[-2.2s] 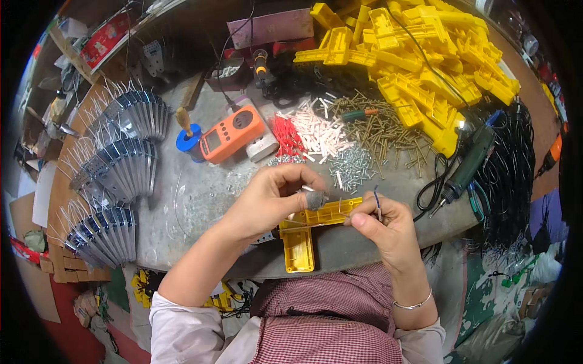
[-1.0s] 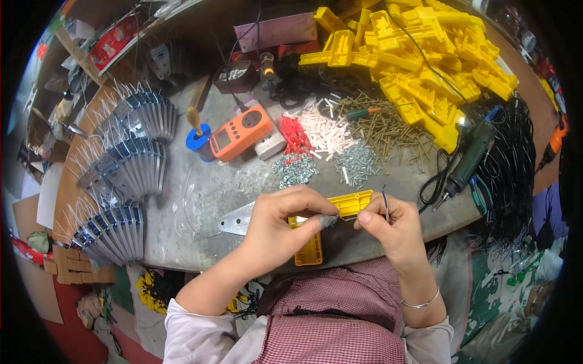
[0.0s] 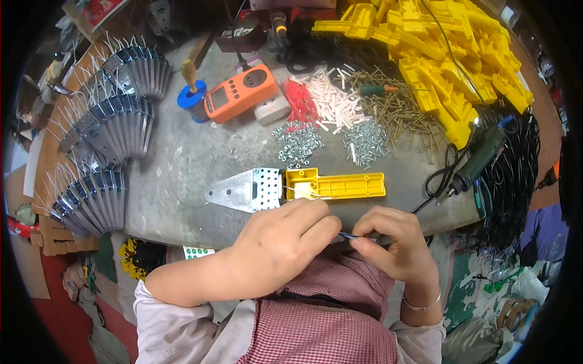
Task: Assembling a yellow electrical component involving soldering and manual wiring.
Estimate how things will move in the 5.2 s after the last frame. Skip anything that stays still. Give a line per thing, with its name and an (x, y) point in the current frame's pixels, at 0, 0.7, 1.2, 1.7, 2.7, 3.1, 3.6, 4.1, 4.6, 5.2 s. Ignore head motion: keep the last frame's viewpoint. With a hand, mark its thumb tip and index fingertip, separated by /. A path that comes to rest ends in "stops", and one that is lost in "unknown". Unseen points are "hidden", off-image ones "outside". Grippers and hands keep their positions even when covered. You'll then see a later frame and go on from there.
black power cord: (419, 208) (413, 213) (418, 218) (416, 217) (425, 190) (409, 193) (407, 204) (401, 198) stops
red indicator light with leads: hidden hidden hidden hidden (365, 177) (296, 201) (285, 189) (307, 194) (295, 200) (302, 199)
left hand: (314, 239)/(331, 228) (307, 118)/(310, 113) (327, 126)/(330, 120) (323, 121)/(324, 116) (322, 191)/(327, 179) (298, 208)/(297, 183) (275, 201)/(285, 189) (302, 207)/(306, 195) (298, 206)/(305, 195) (298, 208)/(305, 195)
right hand: (354, 243)/(359, 231) (377, 210)/(368, 232) (386, 205)/(379, 225) (381, 203)/(378, 219) (350, 181)/(351, 177) (332, 211)/(335, 207) (331, 218)/(333, 209) (333, 208)/(327, 194) (338, 193)/(336, 199) (322, 204)/(325, 198)

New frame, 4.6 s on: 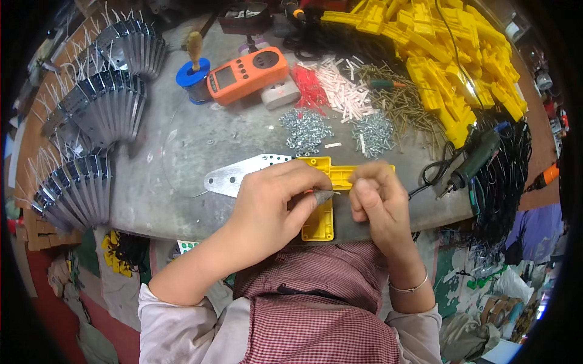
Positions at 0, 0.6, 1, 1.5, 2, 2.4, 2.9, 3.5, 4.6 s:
red indicator light with leads: (310, 191) (319, 190) (316, 199) (312, 210) (309, 221) (309, 204) (322, 177) hidden hidden
left hand: (312, 198)/(320, 186) (312, 199)/(321, 186) (313, 202)/(322, 194) (312, 219)/(322, 208) (312, 209)/(325, 199) (309, 207)/(326, 196) (304, 181)/(310, 168) (309, 177)/(312, 167) (310, 192)/(318, 182)
right hand: (354, 184)/(350, 191) (338, 196)/(339, 190) (339, 186)/(337, 196) (338, 207)/(336, 215) (340, 208)/(344, 207) (337, 217)/(343, 210) (318, 190)/(326, 177) (344, 181)/(339, 169) (338, 193)/(338, 190)

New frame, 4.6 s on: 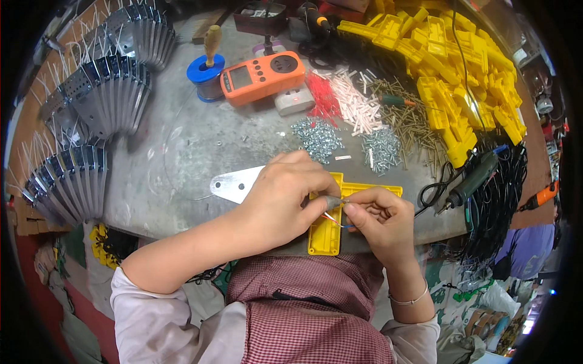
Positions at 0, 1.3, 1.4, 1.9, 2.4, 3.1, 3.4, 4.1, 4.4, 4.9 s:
black power cord: (420, 212) (422, 206) (420, 207) (426, 200) (405, 224) stops
black and orange soldering iron: (322, 22) (322, 22) (322, 22) (322, 22) (322, 22) (435, 27) (460, 172) (438, 176) stops
strand of solder wire: (171, 154) (171, 154) (173, 162) (188, 200) (204, 232) (212, 125) (221, 125) (212, 134) stops
left hand: (320, 202)/(330, 192) (320, 206)/(334, 199) (320, 208)/(334, 204) (301, 189)/(313, 172) (177, 233)/(185, 224) (261, 213)/(289, 200) (302, 201)/(332, 193) (306, 204)/(331, 196) stops
right hand: (348, 205)/(347, 201) (349, 212)/(353, 195) (345, 225)/(347, 208) (357, 225)/(354, 204) (383, 165)/(380, 147) (423, 19)/(427, 15) (503, 140)/(481, 135) (477, 146)/(464, 145) stops

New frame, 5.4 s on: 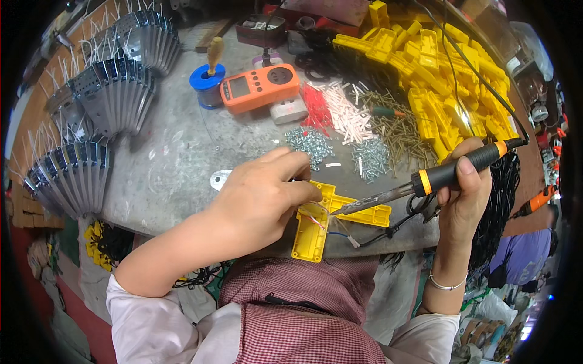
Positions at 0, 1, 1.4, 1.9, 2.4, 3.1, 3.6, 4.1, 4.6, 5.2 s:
black power cord: (392, 230) (392, 230) (392, 230) (392, 230) (392, 230) (392, 230) (392, 230) (392, 230) (392, 230) (411, 212)
black and orange soldering iron: (426, 181) (392, 169) (393, 169) (429, 184) (430, 198) (428, 194) (430, 191) (417, 83) (318, 34) (318, 34)
strand of solder wire: (208, 135) (201, 140) (201, 140) (217, 135) (222, 135) (220, 138) (202, 130) (188, 158) stops
white insulating sleeve: (353, 242) (353, 242) (353, 242) (353, 242) (353, 242) (353, 242) (353, 242) (353, 242) (353, 242) (342, 229)
white insulating sleeve: (355, 240) (355, 240) (355, 240) (355, 240) (355, 240) (355, 240) (355, 240) hidden hidden (352, 224)
left hand: (289, 202)/(317, 196) (260, 203)/(288, 195) (259, 206)/(288, 197) (280, 219)/(309, 215) (295, 219)/(318, 216) (289, 215)/(315, 210) (222, 180)/(232, 164) (301, 235)/(320, 223) (302, 223)/(318, 207) (287, 228)/(309, 217)
right hand: (465, 154)/(455, 153) (413, 145)/(404, 153) (413, 146)/(402, 154) (458, 157)/(444, 158) (471, 171)/(458, 168) (465, 169)/(456, 166) (468, 164)/(456, 163) (440, 81)/(433, 76) (343, 74)/(340, 51) (344, 238)/(351, 230)

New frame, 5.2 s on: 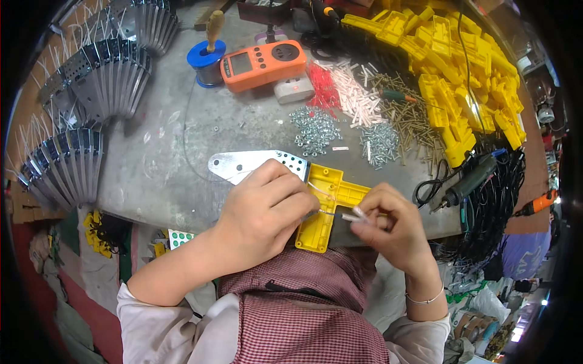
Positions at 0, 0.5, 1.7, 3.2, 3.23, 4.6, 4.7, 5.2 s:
black power cord: (420, 202) (420, 201) (407, 214) (405, 209) stops
green and orange screwdriver: (396, 96) (396, 96) (396, 96) (398, 210) (397, 209) hidden hidden hidden
white insulating sleeve: (350, 217) (334, 210) (318, 243) (326, 222) stops
white insulating sleeve: (361, 213) (367, 207) (331, 211) stops
left hand: (291, 215)/(315, 204) (297, 214)/(315, 205) (310, 209)/(320, 201) (312, 214)/(323, 199) (313, 212)/(324, 195) (319, 219)/(337, 186) (335, 201)/(325, 161) (421, 195)/(430, 153)
right hand: (351, 227)/(359, 218) (350, 212)/(356, 209) (332, 247)/(336, 238) (393, 184)/(386, 213) (392, 184)/(385, 212) (371, 182)/(368, 204) (353, 195)/(355, 208) (372, 148)/(359, 156)

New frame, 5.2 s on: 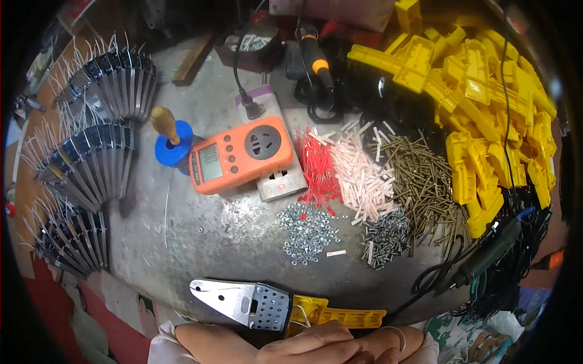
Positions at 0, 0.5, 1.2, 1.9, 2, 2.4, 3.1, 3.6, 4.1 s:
black power cord: (394, 316) (394, 316) (394, 316) (395, 328) (391, 317) (389, 313) (389, 312) (380, 302) (376, 298)
white insulating sleeve: (314, 324) (314, 324) (323, 317) hidden hidden hidden hidden hidden hidden
left hand: outside/(402, 354) (311, 351)/(330, 329) (306, 339)/(313, 323) (305, 329)/(319, 317) (307, 326)/(330, 316) (303, 325)/(332, 313) (292, 310)/(308, 303) (292, 305)/(318, 287) (287, 304)/(303, 292)
right hand: (345, 328)/(337, 315) (393, 285)/(379, 267) (346, 309)/(328, 304) (402, 328)/(404, 320) (398, 320)/(400, 311) (403, 317)/(401, 308) (395, 313)/(394, 304) (382, 298)/(385, 291) (378, 294)/(381, 289)

